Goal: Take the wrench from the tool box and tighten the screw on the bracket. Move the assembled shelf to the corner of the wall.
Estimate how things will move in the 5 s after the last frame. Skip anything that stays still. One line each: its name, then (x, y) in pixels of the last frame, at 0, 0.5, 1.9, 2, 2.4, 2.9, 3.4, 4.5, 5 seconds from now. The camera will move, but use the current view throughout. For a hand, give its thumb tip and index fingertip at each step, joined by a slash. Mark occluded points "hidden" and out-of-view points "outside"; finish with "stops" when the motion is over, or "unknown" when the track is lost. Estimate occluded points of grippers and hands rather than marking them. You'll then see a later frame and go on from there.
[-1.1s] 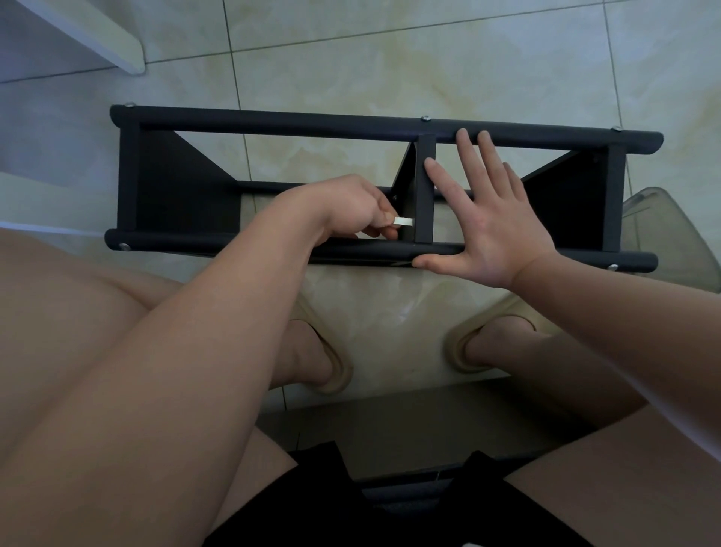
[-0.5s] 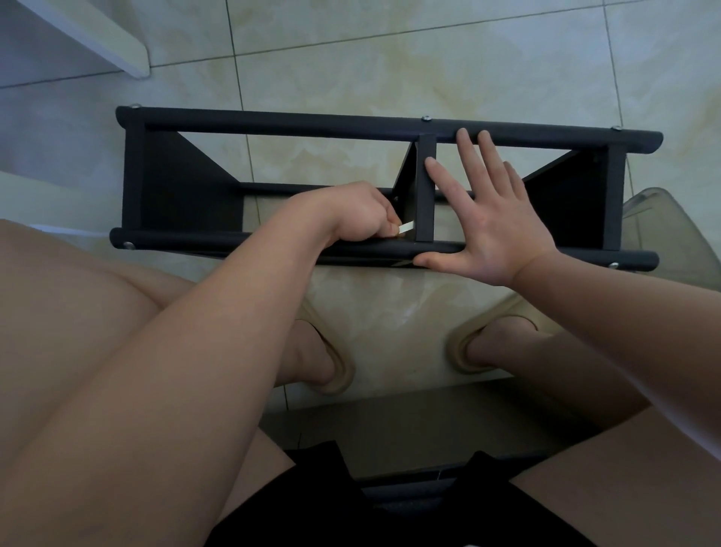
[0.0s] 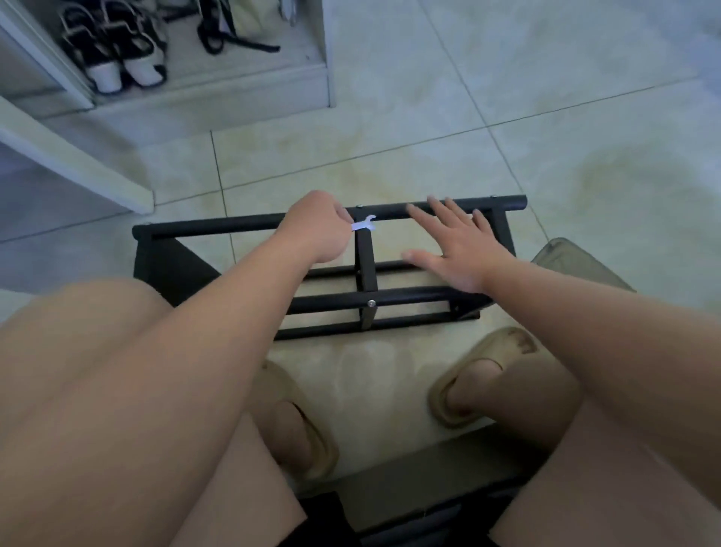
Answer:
black three-tier shelf: (363, 268) (363, 268) (363, 268) (363, 268) (363, 263) (362, 190) (440, 84) (472, 35) (481, 37)
left hand: (336, 229)/(356, 235) (560, 191)/(571, 198) (506, 251)/(504, 250) (481, 273)/(479, 263) (436, 283)/(446, 276) (442, 179)/(448, 169) outside (433, 16)/outside (434, 136)/(411, 89)
right hand: (403, 250)/(409, 203) (611, 229)/(630, 192) (562, 262)/(550, 244) (550, 273)/(534, 254) (529, 292)/(531, 282) (552, 167)/(550, 156) outside outside (479, 121)/(503, 54)

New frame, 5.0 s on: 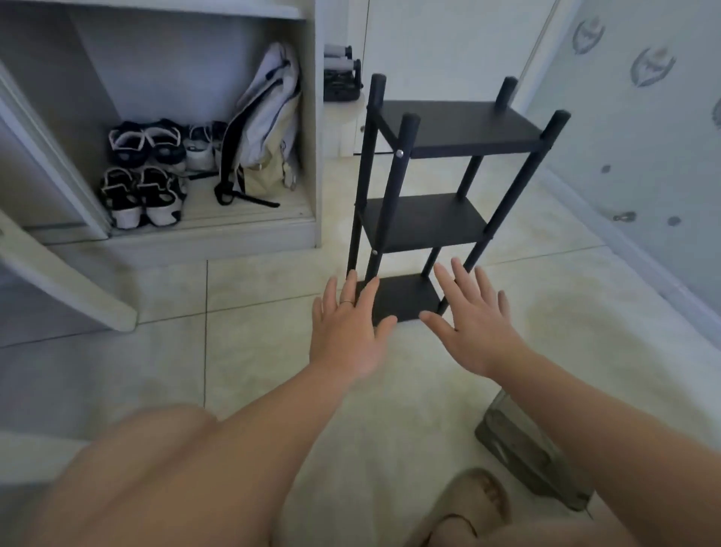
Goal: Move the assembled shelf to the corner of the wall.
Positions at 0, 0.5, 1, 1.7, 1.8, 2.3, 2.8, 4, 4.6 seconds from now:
black three-tier shelf: (422, 220) (422, 220) (422, 220) (422, 220) (422, 220) (440, 231) (490, 138) (577, 87) (585, 126)
left hand: (391, 311)/(373, 274) (334, 335)/(315, 312) (371, 170)/(333, 155) (401, 82)/(362, 105) (397, 89)/(358, 121) (426, 88)/(394, 109) outside/(465, 3) outside (600, 38)/(596, 44)
right hand: (423, 306)/(438, 261) (365, 347)/(376, 316) (486, 182)/(477, 158) (533, 90)/(538, 83) (528, 99)/(534, 93) (510, 103)/(517, 124) outside/(576, 25) outside/(650, 17) (649, 53)/(644, 62)

